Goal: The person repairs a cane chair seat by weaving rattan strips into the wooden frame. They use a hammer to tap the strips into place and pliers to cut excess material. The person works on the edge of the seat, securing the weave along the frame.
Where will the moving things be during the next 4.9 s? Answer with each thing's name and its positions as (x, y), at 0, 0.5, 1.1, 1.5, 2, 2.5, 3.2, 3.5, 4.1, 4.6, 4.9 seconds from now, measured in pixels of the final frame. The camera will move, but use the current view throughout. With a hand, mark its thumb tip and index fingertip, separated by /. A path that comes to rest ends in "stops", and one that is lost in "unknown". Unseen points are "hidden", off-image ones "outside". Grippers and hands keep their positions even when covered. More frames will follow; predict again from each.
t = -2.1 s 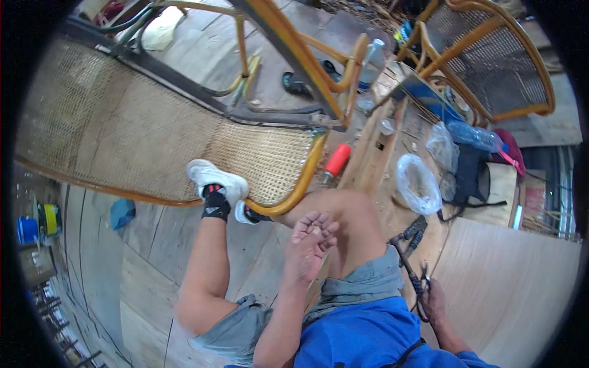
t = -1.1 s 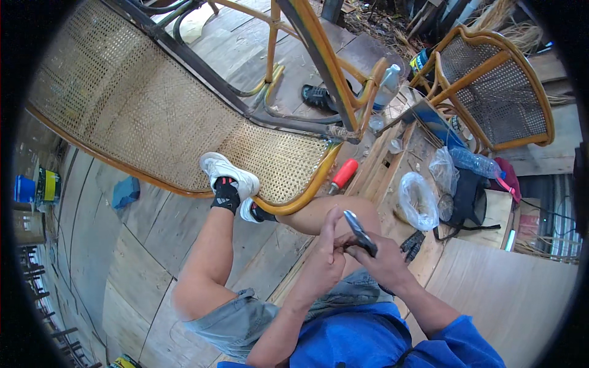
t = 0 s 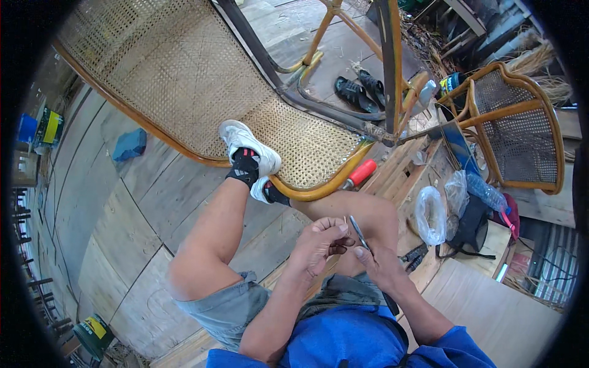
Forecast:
black-handled cutting pliers: (362, 237) (380, 243) (407, 308) (405, 305) (404, 303) hidden hidden hidden hidden hidden hidden
bunch of small thin pegs: (345, 223) (342, 226) hidden hidden hidden hidden (307, 177) stops
left hand: (344, 227)/(345, 226) (343, 222)/(342, 219) (315, 183)/(314, 183) (317, 185)/(317, 185) (319, 184)/(318, 183) (310, 180)/(310, 175) (303, 178)/(303, 174) (304, 177)/(304, 174) stops
right hand: (355, 249)/(362, 250) (376, 249)/(380, 254) (402, 304)/(406, 308) (398, 302)/(403, 304) (398, 302)/(405, 302) (359, 173)/(355, 165) (333, 177)/(330, 175) (331, 176)/(330, 172) (332, 177)/(333, 175) (335, 180)/(337, 179) (337, 178)/(338, 177)

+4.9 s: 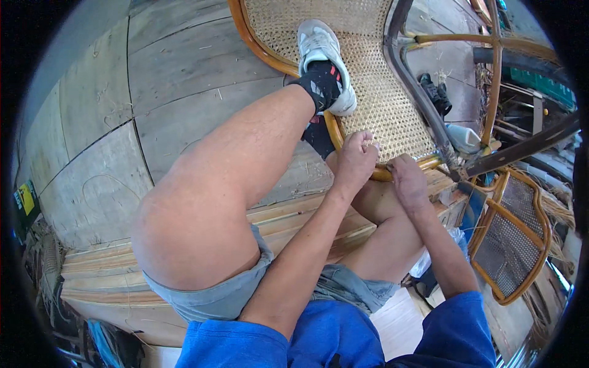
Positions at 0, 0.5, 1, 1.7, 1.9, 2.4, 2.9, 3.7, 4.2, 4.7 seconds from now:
small dark hammer: (384, 275) (384, 275) (384, 275) (398, 289) (455, 246) (413, 182) (411, 182) (413, 183) (420, 176) (409, 182)
left hand: (375, 145)/(368, 137) (368, 149)/(365, 142) (354, 148)/(354, 138) (396, 149)/(393, 142) (402, 169)/(400, 164) (400, 164)/(398, 162) (403, 165)/(400, 162) (406, 142)/(399, 136) (377, 164)/(355, 129) (360, 163)/(349, 130)
right hand: (392, 168)/(393, 168) (461, 196)/(463, 190) (373, 290)/(374, 287) (399, 285)/(401, 279) (443, 253)/(437, 244) (416, 206)/(421, 207) (415, 205)/(421, 206) (419, 207)/(424, 207) (419, 199)/(424, 194) (413, 198)/(416, 199)

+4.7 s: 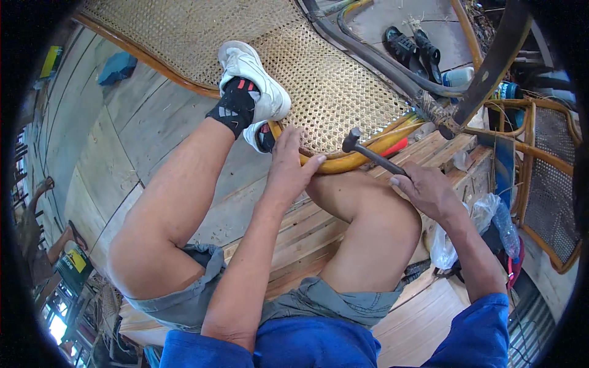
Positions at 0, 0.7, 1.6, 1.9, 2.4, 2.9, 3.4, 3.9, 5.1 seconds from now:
small dark hammer: (380, 160) (375, 156) (378, 155) (370, 160) (372, 152) (367, 154) (354, 153) (368, 129) hidden
left hand: (320, 159)/(297, 128) (314, 158)/(278, 141) (314, 154)/(300, 143) (313, 153)/(300, 142) (312, 154)/(301, 146) (299, 153)/(297, 145) (295, 154)/(296, 149) (298, 146)/(305, 144) (326, 182)/(322, 163)
right hand: (396, 178)/(406, 177) (392, 176)/(403, 174) (393, 177)/(406, 176) (387, 178)/(401, 174) (387, 174)/(400, 172) (384, 172)/(399, 171) (372, 169)/(387, 169) (375, 159)/(381, 152) (450, 241)/(452, 237)

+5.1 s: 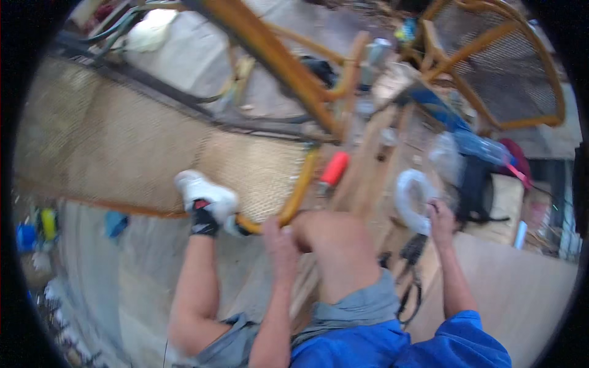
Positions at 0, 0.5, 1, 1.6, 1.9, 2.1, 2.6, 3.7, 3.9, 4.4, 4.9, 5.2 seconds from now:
left hand: (293, 231)/(283, 220) (305, 221)/(291, 212) (326, 214)/(315, 207) (291, 222)/(290, 217) (243, 230)/(246, 222) (229, 237)/(233, 228) (216, 248)/(221, 237) (208, 253)/(213, 241) (211, 252)/(215, 241) (218, 247)/(222, 236) (223, 246)/(227, 236) (232, 254)/(238, 246)
right hand: (435, 211)/(435, 206) (349, 194)/(339, 187) (412, 198)/(409, 190) (290, 235)/(283, 228) (245, 243)/(239, 240) (230, 255)/(218, 252) (215, 263)/(210, 261) (222, 232)/(219, 227) (223, 236)/(220, 232) (233, 275)/(223, 266) (227, 246)/(226, 241) (240, 236)/(240, 236)

